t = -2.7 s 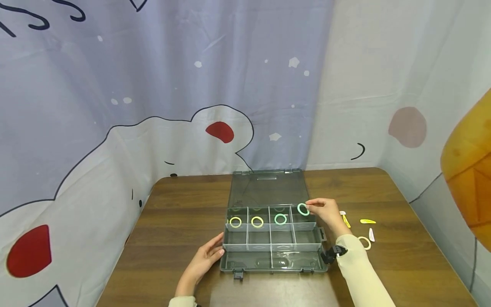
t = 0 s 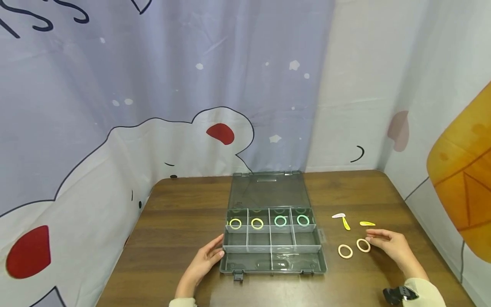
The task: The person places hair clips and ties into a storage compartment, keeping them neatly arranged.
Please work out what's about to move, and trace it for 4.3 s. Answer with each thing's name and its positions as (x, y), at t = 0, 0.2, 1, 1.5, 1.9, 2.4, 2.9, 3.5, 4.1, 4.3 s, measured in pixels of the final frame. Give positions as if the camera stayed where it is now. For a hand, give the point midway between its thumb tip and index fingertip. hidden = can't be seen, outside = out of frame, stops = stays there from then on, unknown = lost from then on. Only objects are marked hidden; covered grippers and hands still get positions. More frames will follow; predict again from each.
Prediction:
cream hair tie: (364, 246) (364, 246) (361, 245) (357, 243) (358, 245) (358, 240) (350, 226) (325, 216) (300, 211) (290, 210)
right hand: (361, 234) (364, 240) (360, 244) (359, 243) (359, 242) (357, 236) (350, 222) (326, 213) (302, 208) (290, 207)

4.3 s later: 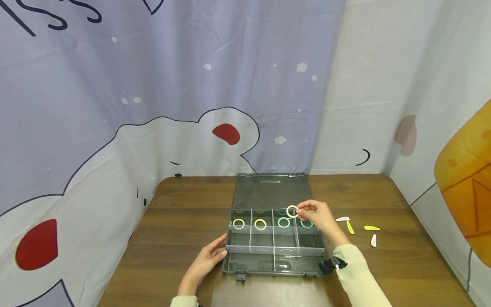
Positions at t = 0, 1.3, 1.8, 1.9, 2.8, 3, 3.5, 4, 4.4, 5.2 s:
cream hair tie: (293, 211) (237, 230) (233, 235) (233, 235) (237, 240) stops
right hand: (294, 209) (238, 226) (235, 230) (235, 231) (237, 230) (240, 227) (259, 216) (298, 212) (326, 221) (349, 244)

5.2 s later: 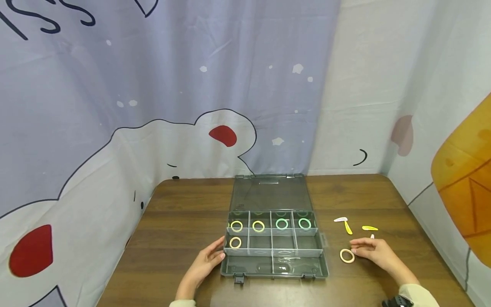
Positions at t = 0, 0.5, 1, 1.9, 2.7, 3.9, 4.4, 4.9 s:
cream hair tie: (347, 256) (348, 255) (348, 255) (349, 242) (327, 216) (275, 219) (261, 226) (255, 234)
right hand: (347, 245) (345, 249) (343, 251) (346, 238) (328, 214) (276, 216) (262, 223) (255, 230)

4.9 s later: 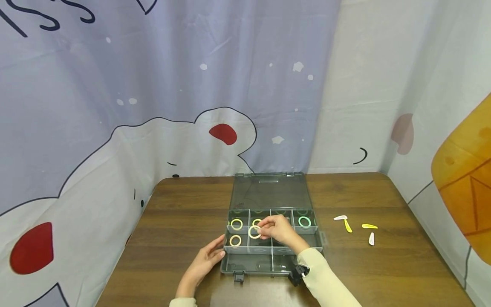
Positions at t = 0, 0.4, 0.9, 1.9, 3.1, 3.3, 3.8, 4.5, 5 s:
cream hair tie: (255, 232) (254, 234) (255, 235) (259, 242) stops
right hand: (255, 229) (255, 230) (255, 231) (271, 217) (346, 214) (346, 219) (345, 224) (346, 226) (344, 221)

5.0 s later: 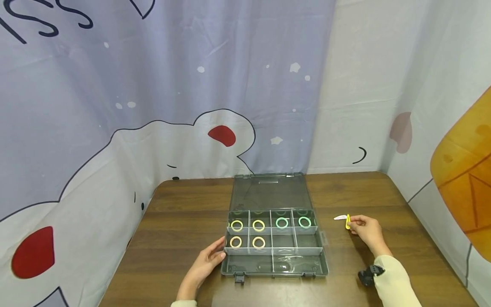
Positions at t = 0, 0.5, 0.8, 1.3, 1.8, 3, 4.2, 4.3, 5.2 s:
yellow hair clip: (348, 222) (337, 213) (323, 211) (298, 213) (275, 218) (234, 247) (230, 262) (230, 262) (229, 267)
right hand: (345, 221) (334, 211) (321, 210) (297, 212) (273, 217) (234, 246) (229, 261) stops

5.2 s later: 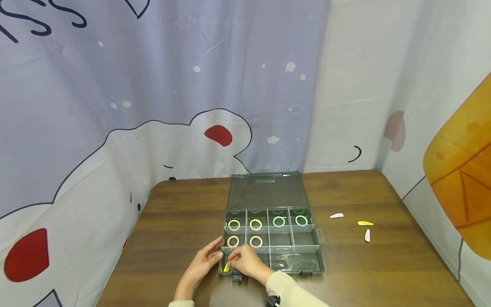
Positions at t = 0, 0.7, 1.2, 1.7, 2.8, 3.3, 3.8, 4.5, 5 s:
yellow hair clip: (365, 223) (365, 223) (365, 223) (365, 223) (365, 223) (364, 223) (364, 220) (363, 218) (354, 211)
right hand: (226, 261) (231, 255) (262, 228) (308, 211) (364, 218) (363, 220) (363, 220) (363, 217) (352, 209)

